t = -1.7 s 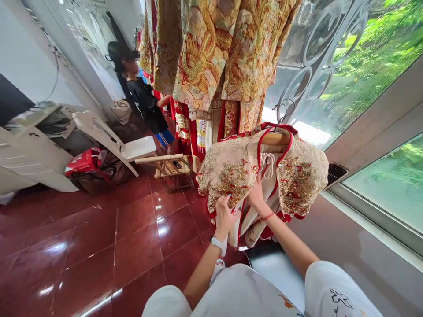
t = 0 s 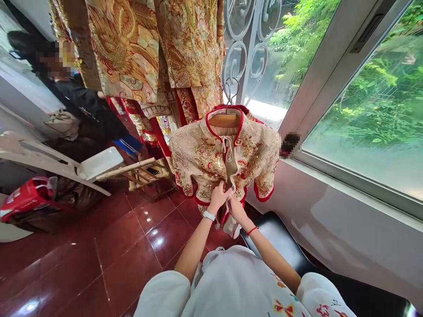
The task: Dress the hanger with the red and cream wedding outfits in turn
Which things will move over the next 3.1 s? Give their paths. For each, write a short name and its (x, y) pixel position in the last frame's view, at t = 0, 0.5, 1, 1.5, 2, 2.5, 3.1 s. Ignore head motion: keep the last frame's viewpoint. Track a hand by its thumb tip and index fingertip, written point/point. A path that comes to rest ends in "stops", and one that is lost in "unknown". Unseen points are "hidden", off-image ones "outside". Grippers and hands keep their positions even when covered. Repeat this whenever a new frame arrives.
left hand: (231, 190)/(230, 188) (197, 202)/(195, 200) (192, 194)/(189, 196) (206, 222)/(202, 223) (202, 220)/(198, 223) (216, 217)/(213, 215) (217, 220)/(214, 219)
right hand: (229, 203)/(223, 199) (242, 211)/(243, 207) (243, 210)/(247, 210) (223, 223)/(226, 226) (235, 221)/(238, 221) (225, 220)/(228, 222) (232, 217)/(233, 218)

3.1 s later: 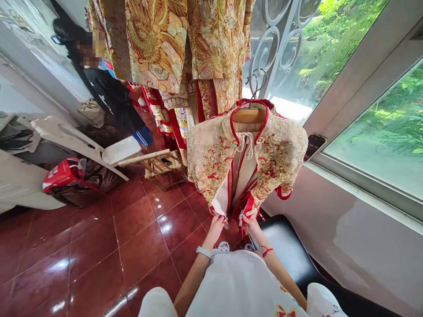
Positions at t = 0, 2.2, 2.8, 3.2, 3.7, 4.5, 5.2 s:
left hand: (226, 216)/(223, 215) (230, 219)/(226, 217) (235, 215)/(232, 213) (236, 215)/(234, 216) stops

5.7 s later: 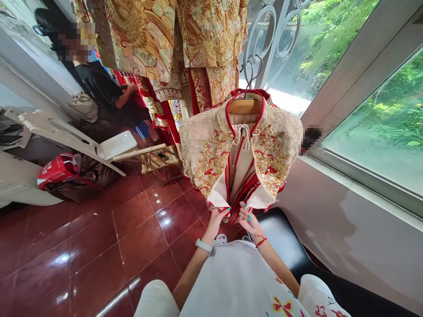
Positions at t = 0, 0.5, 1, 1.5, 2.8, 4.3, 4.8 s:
right hand: (241, 212)/(241, 207) (240, 209)/(239, 207) (235, 211)/(233, 210) (234, 209)/(233, 209) (231, 206)/(232, 207) unknown

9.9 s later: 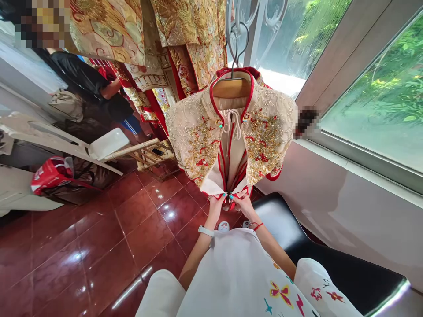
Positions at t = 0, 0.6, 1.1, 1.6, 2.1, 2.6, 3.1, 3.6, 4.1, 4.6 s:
left hand: (226, 193)/(226, 192) (213, 203)/(209, 204) (207, 205)/(203, 205) (220, 202)/(216, 199) (222, 202)/(219, 202) (226, 200)/(223, 200) stops

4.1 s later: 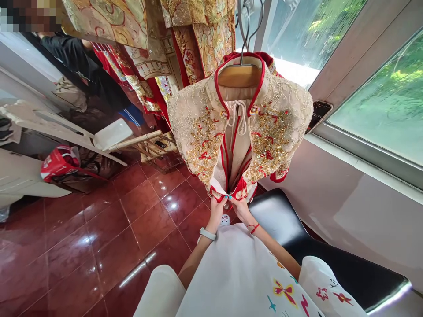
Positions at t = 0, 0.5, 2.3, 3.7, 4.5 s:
left hand: (230, 196)/(226, 197) (230, 195)/(227, 196) (231, 192)/(227, 195) (238, 192)/(235, 193) (231, 194)/(229, 196)

